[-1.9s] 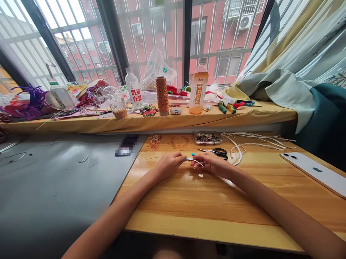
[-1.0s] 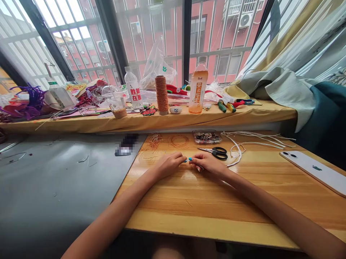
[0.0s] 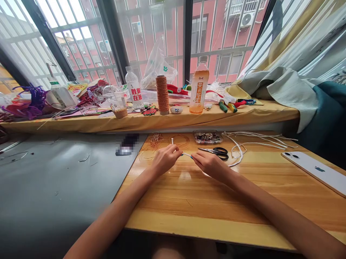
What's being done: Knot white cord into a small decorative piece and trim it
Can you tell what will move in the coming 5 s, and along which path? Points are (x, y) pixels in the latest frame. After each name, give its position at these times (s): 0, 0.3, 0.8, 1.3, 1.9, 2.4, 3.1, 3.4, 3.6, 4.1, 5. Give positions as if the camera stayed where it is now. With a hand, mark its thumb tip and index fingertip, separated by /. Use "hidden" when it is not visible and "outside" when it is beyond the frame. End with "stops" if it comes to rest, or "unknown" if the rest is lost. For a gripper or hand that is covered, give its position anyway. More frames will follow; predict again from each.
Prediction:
left hand: (181, 154)/(181, 154) (181, 154)/(185, 153) (185, 155)/(190, 150) (185, 153)/(188, 146) (186, 151)/(186, 154) (184, 151)/(189, 147) (185, 151)/(184, 150) (185, 151)/(183, 152) (184, 150)/(182, 152) (185, 152)/(182, 154) (183, 155)/(186, 157)
right hand: (194, 158)/(194, 162) (193, 164)/(190, 162) (196, 158)/(193, 161) (195, 161)/(189, 160) (198, 162)/(190, 158) (196, 159)/(191, 158) (194, 157)/(189, 158) (191, 157)/(188, 162) (191, 158)/(186, 160) (191, 158)/(188, 162) (187, 162)/(190, 166)

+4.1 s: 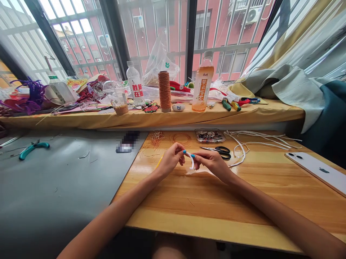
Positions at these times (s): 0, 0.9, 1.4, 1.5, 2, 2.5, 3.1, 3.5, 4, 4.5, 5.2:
left hand: (188, 151)/(184, 152) (186, 154)/(188, 156) (186, 153)/(187, 156) (187, 152)/(186, 154) (187, 154)/(192, 153) (184, 161)/(189, 162) (185, 158)/(189, 159) (187, 157)/(188, 158) (186, 158)/(189, 159) (183, 156)/(188, 159) (181, 157)/(186, 161)
right hand: (194, 157)/(190, 160) (190, 160)/(192, 165) (193, 158)/(194, 164) (191, 158)/(192, 167) (192, 158)/(190, 160) (189, 163)/(195, 171) (194, 158)/(189, 162) (197, 159)/(191, 160) (196, 156)/(191, 158) (193, 163)/(188, 159) (191, 157)/(190, 164)

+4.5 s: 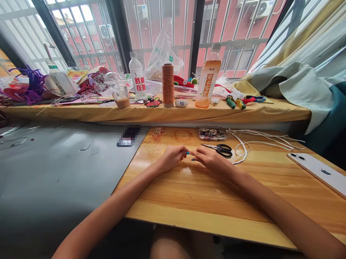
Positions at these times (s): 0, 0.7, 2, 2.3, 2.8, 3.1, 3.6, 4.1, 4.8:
thin copper-colored strand: hidden hidden hidden hidden (180, 132) (182, 128) (182, 125) (181, 111) (183, 149)
left hand: (185, 152)/(189, 156) (183, 153)/(187, 157) (177, 130)/(177, 131) (177, 130)/(177, 131) (179, 122)/(179, 123) (181, 112)/(181, 112) (179, 97)/(181, 97) (180, 85)/(181, 84) (181, 148)/(180, 151)
right hand: (195, 159)/(189, 155) (193, 154)/(191, 160) (192, 159)/(192, 165) (193, 158)/(191, 164) (193, 158)/(190, 163) (193, 158)/(190, 163) (194, 158)/(190, 163) (194, 158)/(191, 163) (196, 153)/(192, 156)

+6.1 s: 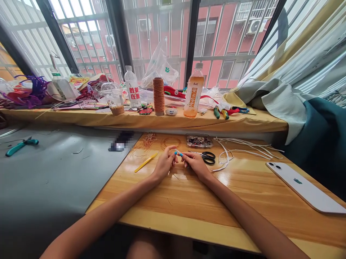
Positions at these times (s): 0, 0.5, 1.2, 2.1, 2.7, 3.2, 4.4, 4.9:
short white cord: (179, 153) (178, 155) (179, 158) (178, 159) (177, 161) (180, 158) (181, 160) (181, 164)
left hand: (177, 153)/(177, 149) (176, 154)/(177, 156) (173, 158)/(174, 161) (173, 157)/(176, 160) (173, 159)/(175, 162) (176, 163)/(179, 166) stops
right hand: (181, 155)/(180, 161) (180, 153)/(178, 161) (182, 155)/(184, 163) (180, 157)/(185, 165) (181, 158)/(185, 165) (183, 154)/(187, 162) (183, 153)/(181, 160) (181, 158)/(183, 164)

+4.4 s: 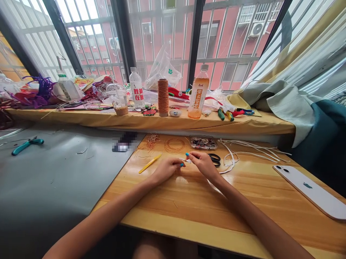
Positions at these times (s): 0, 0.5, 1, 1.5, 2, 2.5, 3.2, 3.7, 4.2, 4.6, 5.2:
short white cord: (185, 161) (186, 166) (179, 151) (192, 176) (182, 154) (185, 163) (183, 162) (185, 159) (186, 158) (183, 163) (187, 160)
left hand: (181, 165)/(185, 168) (181, 166)/(184, 170) (177, 158)/(180, 160) (181, 172)/(187, 177) (176, 156)/(177, 163) (178, 166)/(184, 167) (175, 163)/(175, 165) (183, 162)/(183, 158) (181, 162)/(183, 166) (179, 160)/(181, 163) (183, 164)/(186, 166)
right hand: (188, 154)/(186, 161) (186, 159)/(187, 166) (185, 161)/(184, 165) (184, 161)/(185, 167) (184, 162)/(183, 167) (185, 157)/(184, 162) (185, 161)/(187, 165) (188, 154)/(186, 158) (187, 153)/(186, 158) (183, 157)/(182, 165) (189, 151)/(188, 158)

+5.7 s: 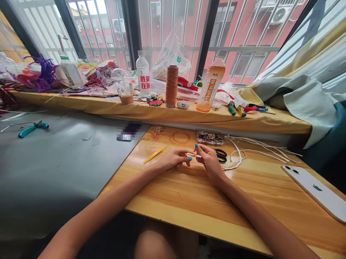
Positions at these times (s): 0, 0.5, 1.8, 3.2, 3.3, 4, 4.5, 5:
thin copper-colored strand: (193, 153) (190, 155) (192, 152) (188, 154) (188, 154) (186, 156) (188, 156) (190, 151)
left hand: (191, 159)/(196, 155) (188, 158)/(192, 157) (186, 153)/(187, 158) (186, 153)/(184, 158) (186, 154)/(185, 159) (187, 156)/(183, 162) (187, 154)/(191, 155) (188, 156)/(187, 153)
right hand: (196, 145)/(195, 152) (191, 150)/(189, 156) (196, 151)/(197, 152) (189, 153)/(187, 156) (189, 154)/(187, 158) (188, 155)/(186, 157) (192, 149)/(191, 152) (193, 149)/(193, 150)

